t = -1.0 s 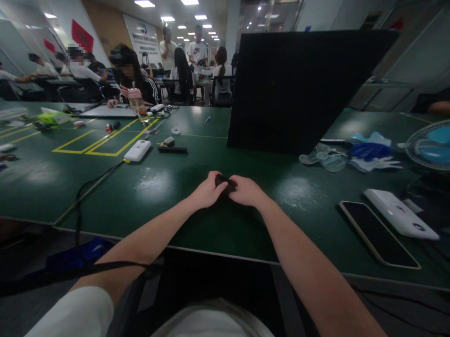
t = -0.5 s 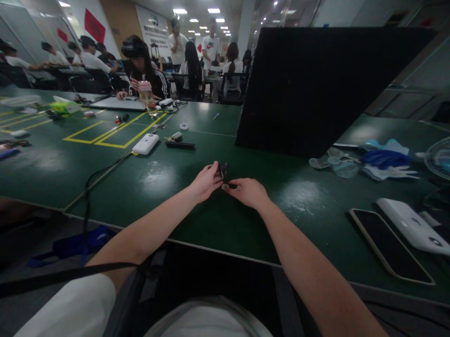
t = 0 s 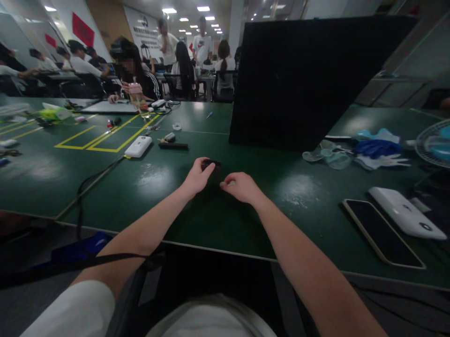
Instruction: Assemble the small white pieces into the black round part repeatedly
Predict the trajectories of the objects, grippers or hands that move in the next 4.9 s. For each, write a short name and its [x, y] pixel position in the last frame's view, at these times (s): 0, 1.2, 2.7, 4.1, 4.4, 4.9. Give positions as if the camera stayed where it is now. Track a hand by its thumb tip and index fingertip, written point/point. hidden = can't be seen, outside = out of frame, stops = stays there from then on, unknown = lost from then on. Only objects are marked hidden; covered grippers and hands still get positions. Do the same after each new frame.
white gear piece with shaft: hidden hidden [230, 171] [231, 177] [239, 166] [225, 170]
right hand: [222, 184]/[224, 183] [225, 179]/[227, 181] [228, 176]/[228, 164] [232, 181]/[227, 175] [233, 170]/[234, 165] [225, 171]/[224, 166]

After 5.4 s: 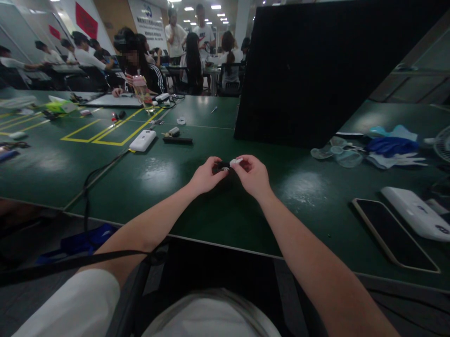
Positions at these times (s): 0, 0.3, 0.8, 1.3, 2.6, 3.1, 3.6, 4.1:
white gear piece with shaft: [235, 163] [233, 166] [232, 170] [234, 166] [232, 167] [231, 171] [233, 170] [235, 171]
right hand: [234, 165]/[233, 162] [233, 167]/[232, 165] [231, 170]/[230, 169] [233, 167]/[233, 166] [231, 168]/[231, 165] [231, 171]/[230, 169] [231, 168]/[232, 171] [235, 165]/[234, 171]

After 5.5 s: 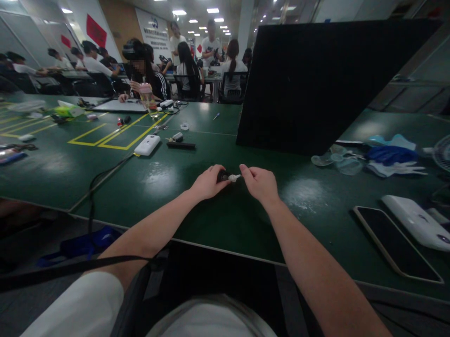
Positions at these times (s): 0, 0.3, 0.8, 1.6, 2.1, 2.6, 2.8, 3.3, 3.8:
black round plastic part: [223, 176] [217, 173] [216, 172] [214, 170] [222, 172] [223, 175] [217, 163] [219, 167] [221, 175]
small white disc gear: hidden hidden [219, 193] [226, 191] [229, 175] [228, 176] [219, 164] [220, 167] hidden
white gear piece with shaft: [233, 178] [224, 175] [222, 173] [225, 173] [228, 170] [231, 166] [231, 166] [232, 169] [234, 173]
left hand: [228, 181]/[225, 170] [218, 178]/[221, 166] [209, 172]/[219, 164] [213, 174]/[217, 162] [223, 180]/[227, 165] [229, 183]/[231, 168] [220, 168]/[218, 156] [220, 171]/[219, 158] [224, 182]/[223, 171]
right hand: [240, 166]/[244, 182] [239, 166]/[244, 183] [225, 180]/[232, 167] [225, 194]/[224, 191] [230, 176]/[229, 172] [234, 172]/[233, 165] [238, 167]/[239, 155] [241, 181]/[238, 174] [235, 169]/[233, 170]

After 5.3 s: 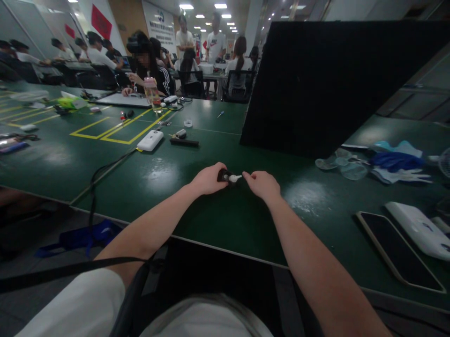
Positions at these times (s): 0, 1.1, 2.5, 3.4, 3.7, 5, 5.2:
white gear piece with shaft: [234, 178] [236, 180] [235, 182] [241, 188] hidden hidden [251, 186]
left hand: [227, 183]/[227, 170] [221, 178]/[228, 167] [222, 175]/[226, 163] [229, 179]/[230, 168] [231, 182]/[232, 171] [227, 174]/[224, 163] [227, 175]/[225, 164]
right hand: [244, 173]/[249, 184] [238, 178]/[238, 179] [233, 183]/[230, 177] [235, 174]/[233, 172] [234, 174]/[231, 174] [231, 185]/[238, 177] [237, 191]/[244, 178]

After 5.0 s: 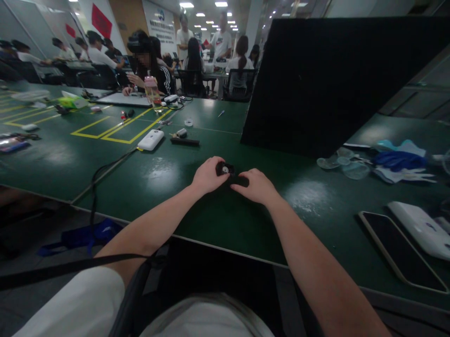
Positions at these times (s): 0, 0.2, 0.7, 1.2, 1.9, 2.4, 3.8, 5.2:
small white disc gear: [225, 169] [225, 171] [227, 173] [228, 176] [230, 178] hidden [229, 177] [228, 177]
white gear piece with shaft: hidden [252, 186] [244, 176] [243, 173] [239, 179] stops
left hand: [227, 174]/[225, 163] [227, 175]/[225, 163] [228, 177]/[226, 166] [228, 180]/[229, 169] [230, 182]/[230, 170] stops
right hand: [231, 185]/[238, 177] [238, 191]/[244, 178] [242, 179]/[238, 174] [241, 176]/[237, 167] [238, 180]/[234, 177] [237, 177]/[233, 170] [234, 177]/[239, 183] [234, 178]/[235, 178]

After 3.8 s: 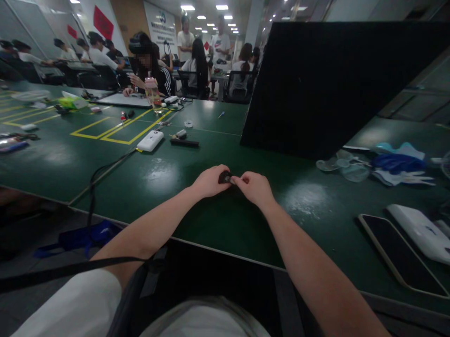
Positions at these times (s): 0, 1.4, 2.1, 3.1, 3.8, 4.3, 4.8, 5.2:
black round plastic part: [224, 178] [225, 177] [222, 176] [172, 151] [249, 178] [209, 157] [221, 176] [222, 178]
white gear piece with shaft: [234, 180] [236, 178] [232, 178] [184, 167] [210, 182] [234, 196] stops
left hand: [230, 184]/[230, 173] [230, 184]/[230, 172] [226, 182]/[225, 169] [176, 151]/[168, 146] [253, 182]/[247, 171] [211, 161]/[206, 153] [224, 182]/[228, 168] [227, 186]/[230, 172]
right hand: [233, 178]/[238, 184] [234, 180]/[235, 179] [249, 177]/[247, 173] [242, 183]/[239, 179] [270, 158]/[258, 168] [239, 184]/[235, 181] [231, 176]/[231, 174] [230, 179]/[226, 179]

